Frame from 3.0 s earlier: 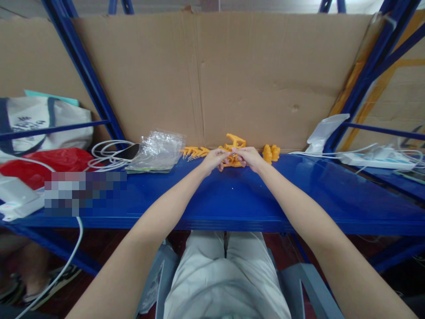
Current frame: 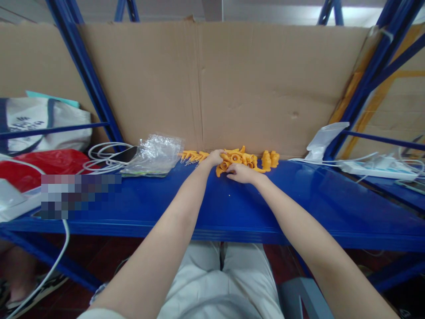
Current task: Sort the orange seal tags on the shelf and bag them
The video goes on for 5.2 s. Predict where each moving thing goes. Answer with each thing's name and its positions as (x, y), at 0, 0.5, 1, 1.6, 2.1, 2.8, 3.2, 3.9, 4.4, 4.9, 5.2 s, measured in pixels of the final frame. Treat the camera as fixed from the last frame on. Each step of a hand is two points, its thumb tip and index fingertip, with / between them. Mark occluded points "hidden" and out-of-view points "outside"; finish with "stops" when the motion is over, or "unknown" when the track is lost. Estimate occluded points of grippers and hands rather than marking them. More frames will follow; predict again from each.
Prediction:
orange T-handle with metal screw: hidden hidden (229, 155) (230, 149) (225, 158) (220, 161) (219, 161) (219, 158) (219, 159) (221, 151) (213, 150)
orange bell-shaped plastic sleeve: hidden hidden hidden (231, 162) (233, 163) (230, 163) (230, 160) (232, 157) (235, 154) (273, 144) (283, 159)
left hand: (220, 161)/(228, 155) (220, 150)/(225, 150) (222, 161)/(225, 158) (233, 167)/(233, 163) (225, 165)/(227, 148) (217, 163)/(220, 161) (221, 167)/(220, 164) (218, 163)/(218, 161) (224, 162)/(222, 161) (218, 159)/(216, 159) (217, 156)/(223, 160)
right hand: (227, 176)/(224, 176) (229, 171)/(225, 174) (234, 148)/(233, 153) (226, 152)/(229, 160) (230, 161)/(229, 164) (225, 163)/(226, 164) (228, 161)/(227, 160) (233, 157)/(227, 156) (235, 153)/(229, 155) (269, 145)/(267, 141) (282, 158)/(282, 155)

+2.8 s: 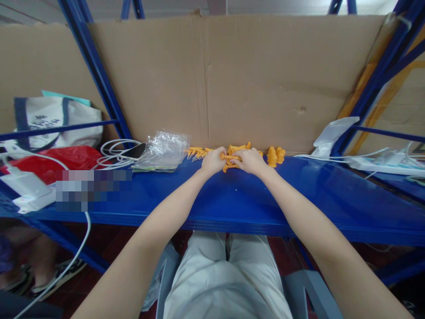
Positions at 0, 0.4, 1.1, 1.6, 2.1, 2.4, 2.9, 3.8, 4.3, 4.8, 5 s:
orange T-handle with metal screw: (226, 157) (225, 156) (225, 154) (226, 154) (228, 147) (220, 146) (219, 151) (211, 137) (205, 145) (210, 150) hidden
orange bell-shaped plastic sleeve: (236, 159) (236, 155) (238, 152) (241, 150) (279, 140) (288, 154) (286, 159) (281, 158) (280, 157) hidden hidden
left hand: (224, 158)/(226, 156) (227, 162)/(226, 160) (225, 159)/(224, 156) (230, 157)/(228, 157) (225, 154)/(223, 155) (223, 152)/(230, 155) (225, 153)/(228, 152) (216, 151)/(215, 142) (213, 151)/(211, 149) (214, 148)/(210, 147) (213, 152)/(215, 146)
right hand: (231, 159)/(232, 159) (234, 156)/(234, 156) (239, 152)/(233, 152) (241, 149)/(235, 150) (275, 141)/(272, 137) (288, 154)/(288, 150) (282, 164)/(284, 161) (276, 162)/(279, 161) (272, 163)/(277, 160) (274, 156)/(275, 152) (271, 151)/(272, 152)

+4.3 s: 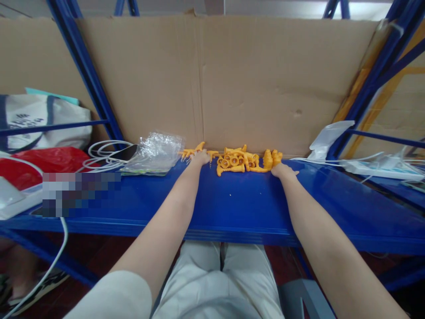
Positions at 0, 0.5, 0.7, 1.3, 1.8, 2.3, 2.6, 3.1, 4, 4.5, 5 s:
orange T-handle with metal screw: hidden hidden hidden hidden hidden hidden hidden hidden (223, 144) (219, 144) (229, 133)
left hand: (208, 153)/(206, 151) (209, 151)/(205, 150) (208, 154)/(210, 148) (209, 156)/(208, 151) (206, 155)/(208, 154) (207, 157)/(210, 158) (222, 156)/(220, 160) (228, 156)/(223, 159) (226, 148)/(227, 150) (224, 147)/(225, 150) (235, 142)/(235, 145)
right hand: (268, 166)/(274, 163) (270, 159)/(271, 155) (267, 154)/(268, 155) (260, 153)/(262, 155) (259, 155)/(261, 156) (259, 156)/(260, 157) (258, 156)/(260, 157) (251, 168)/(250, 169) (252, 162)/(253, 161) (252, 158)/(252, 161) (235, 152)/(235, 152)

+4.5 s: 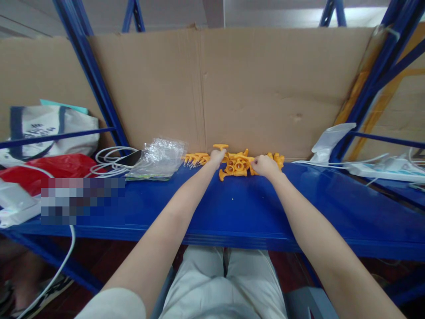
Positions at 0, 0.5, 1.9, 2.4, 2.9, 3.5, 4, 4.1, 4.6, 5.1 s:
orange T-handle with metal screw: (221, 148) (230, 138) (226, 163) (225, 167) (224, 165) (224, 165) (222, 165) (219, 163) stops
orange bell-shaped plastic sleeve: hidden (242, 154) (236, 164) (236, 167) (235, 165) (235, 165) (237, 162) (243, 159) (278, 156) (288, 169)
left hand: (226, 151)/(227, 154) (237, 146)/(237, 149) (224, 164)/(225, 165) (228, 169)/(225, 170) (230, 166)/(224, 168) (231, 167)/(223, 169) (230, 164)/(222, 168) (227, 163)/(220, 168) (226, 163)/(219, 169) (228, 167)/(220, 170)
right hand: (254, 162)/(254, 164) (236, 156)/(236, 156) (235, 166)/(231, 162) (232, 170)/(230, 169) (235, 166)/(231, 162) (233, 169)/(233, 165) (238, 165)/(235, 159) (243, 162)/(240, 156) (273, 156)/(276, 155) (282, 168)/(282, 163)

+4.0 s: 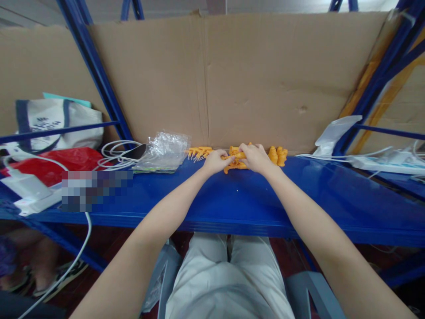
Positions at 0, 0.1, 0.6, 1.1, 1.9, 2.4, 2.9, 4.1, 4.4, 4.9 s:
orange T-handle with metal screw: (226, 158) (223, 156) (221, 158) (222, 159) (221, 153) (218, 151) (219, 148) stops
orange bell-shaped plastic sleeve: (241, 155) (246, 152) (281, 150) (290, 162) (291, 158) (288, 157) (288, 157) (285, 153) stops
left hand: (234, 157)/(226, 161) (231, 156)/(224, 161) (230, 156)/(223, 162) (232, 160)/(224, 163) (219, 155)/(223, 154) (221, 156)/(222, 157) (220, 156)/(222, 154) (220, 158)/(218, 150) (221, 156)/(218, 149) (225, 156)/(221, 150)
right hand: (242, 158)/(239, 152) (247, 156)/(244, 150) (276, 150)/(279, 148) (284, 162)/(285, 157) (288, 161)/(289, 158) (287, 162)/(286, 157) (288, 161)/(285, 157) (287, 157)/(283, 154) stops

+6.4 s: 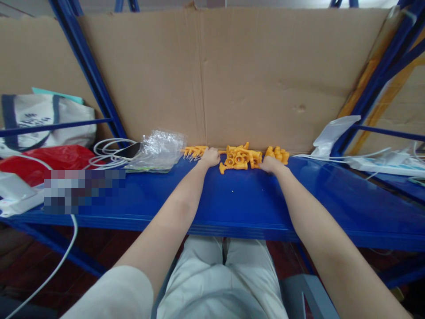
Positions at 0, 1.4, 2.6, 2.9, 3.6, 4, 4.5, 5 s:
orange T-handle piece with bell sleeve: hidden (258, 148) (222, 139) (222, 140) (233, 155) (231, 155) (227, 150) (231, 153)
left hand: (218, 156)/(219, 158) (215, 156)/(222, 153) (224, 147)/(221, 145) (218, 149)/(219, 143) (227, 159)/(233, 157) (232, 161)/(231, 163) (226, 155)/(232, 154) (225, 159)/(227, 161)

